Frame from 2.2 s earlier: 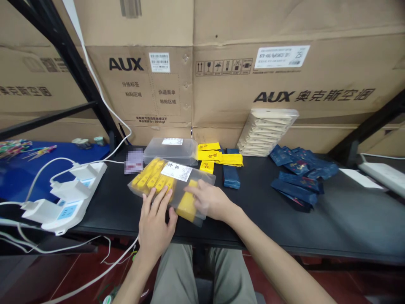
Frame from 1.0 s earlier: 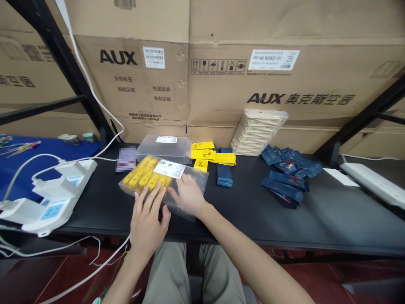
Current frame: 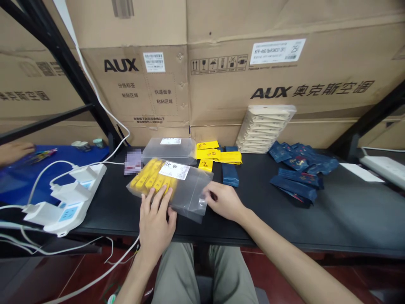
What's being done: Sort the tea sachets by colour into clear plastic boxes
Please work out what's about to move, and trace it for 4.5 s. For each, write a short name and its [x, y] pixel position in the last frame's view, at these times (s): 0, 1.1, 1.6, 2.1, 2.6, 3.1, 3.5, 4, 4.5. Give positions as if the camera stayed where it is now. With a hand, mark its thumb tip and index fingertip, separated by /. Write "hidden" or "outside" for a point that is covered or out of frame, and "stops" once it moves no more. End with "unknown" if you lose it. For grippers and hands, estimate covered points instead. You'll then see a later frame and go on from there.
yellow tea sachet: [206, 165] [215, 164] [221, 167] [218, 205] [190, 191] [190, 191] [189, 188] [177, 189] [175, 190]
right hand: [208, 193]/[203, 195] [215, 170]/[217, 158] [222, 172]/[223, 162] [229, 215]/[219, 205] [196, 206]/[191, 190] [194, 206]/[192, 189] [192, 202]/[189, 185] [180, 208]/[180, 191] [184, 206]/[179, 193]

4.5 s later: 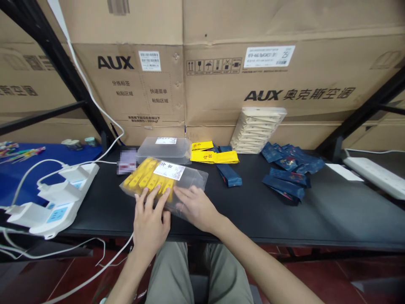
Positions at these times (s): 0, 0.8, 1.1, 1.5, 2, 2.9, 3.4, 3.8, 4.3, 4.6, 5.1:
yellow tea sachet: [203, 156] [203, 156] [211, 157] [226, 201] [186, 202] [180, 200] [179, 189] [177, 187] [171, 190] stops
right hand: [178, 204]/[174, 192] [208, 162]/[207, 153] [213, 162]/[213, 154] [233, 207]/[229, 196] [190, 214]/[187, 201] [197, 200]/[186, 187] [185, 190]/[184, 174] [182, 192]/[183, 172] [173, 200]/[175, 193] [172, 204]/[173, 190] [175, 205]/[173, 190]

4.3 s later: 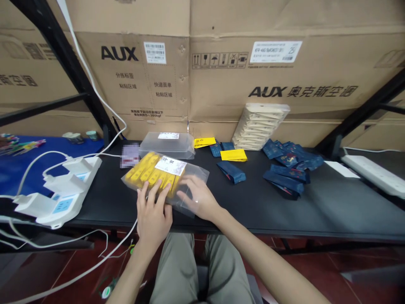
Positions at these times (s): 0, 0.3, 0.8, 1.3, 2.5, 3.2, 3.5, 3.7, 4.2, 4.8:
yellow tea sachet: [204, 142] [204, 142] [204, 142] [204, 142] [210, 146] [207, 195] [194, 189] [193, 189] [193, 190] [183, 196]
right hand: [178, 193]/[179, 186] [177, 197]/[177, 183] [179, 198]/[177, 184] [199, 187]/[192, 188] [215, 149]/[216, 147] [213, 204]/[209, 204] [200, 203]/[194, 196] [200, 204]/[194, 197] [198, 204]/[195, 195] [185, 201]/[180, 182]

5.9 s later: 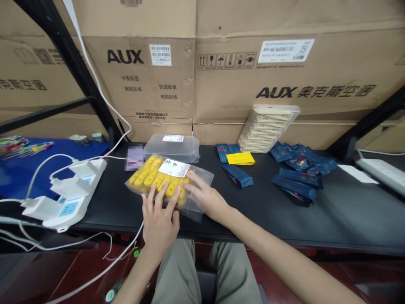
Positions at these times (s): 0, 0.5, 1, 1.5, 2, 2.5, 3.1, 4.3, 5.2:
clear plastic box with white label: [170, 186] [170, 185] [170, 185] [170, 185] [170, 185] [171, 186] [172, 186] [173, 194] [172, 194]
yellow tea sachet: [240, 158] [240, 158] [240, 158] [240, 158] [240, 158] [240, 158] [243, 160] [250, 188] [233, 202]
right hand: [190, 194]/[180, 185] [191, 195]/[193, 170] [191, 195]/[191, 189] [190, 202]/[188, 189] [194, 200]/[189, 190] [252, 162]/[247, 153] [243, 169]/[250, 158] [260, 195]/[258, 181] [236, 208]/[239, 202]

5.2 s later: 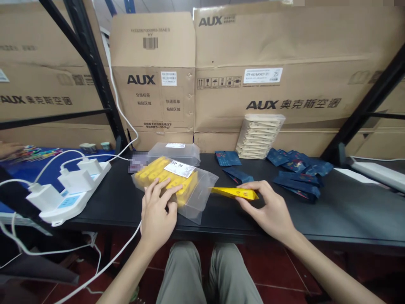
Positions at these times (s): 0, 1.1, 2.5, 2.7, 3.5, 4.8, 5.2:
clear plastic box with white label: [175, 186] [176, 186] [188, 170] [199, 147] [212, 157] stops
yellow tea sachet: [235, 193] [193, 192] [211, 158] [205, 127] [218, 134] [212, 135] [211, 136]
left hand: [168, 200]/[180, 188] [172, 203]/[182, 188] [191, 181]/[193, 154] [190, 145]/[170, 119] [201, 130]/[196, 130] [205, 134]/[183, 115] [205, 134]/[182, 116]
right hand: [238, 195]/[240, 190] [201, 189]/[205, 197] [202, 154]/[201, 158] [238, 95]/[230, 112] [233, 133]/[236, 126] [234, 131]/[232, 122] [231, 134]/[237, 110]

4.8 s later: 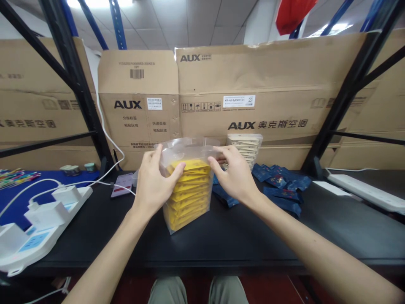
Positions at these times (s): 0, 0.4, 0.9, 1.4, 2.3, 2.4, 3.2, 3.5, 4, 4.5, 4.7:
left hand: [182, 163]/[162, 143] [182, 163]/[161, 144] [183, 168]/[170, 148] [187, 167]/[170, 147] [186, 171]/[181, 153] [186, 171]/[181, 156] [184, 171]/[175, 158] [182, 170]/[182, 159] [183, 173]/[184, 161] [182, 168]/[176, 153] [160, 166]/[159, 155]
right hand: [210, 159]/[208, 149] [207, 163]/[211, 140] [203, 142]/[207, 145] [205, 144]/[207, 144] [194, 148]/[205, 151] [200, 164]/[206, 152] [204, 163]/[195, 151] [205, 164]/[199, 158] [205, 170]/[196, 155] [197, 178]/[190, 153] [196, 176]/[189, 155]

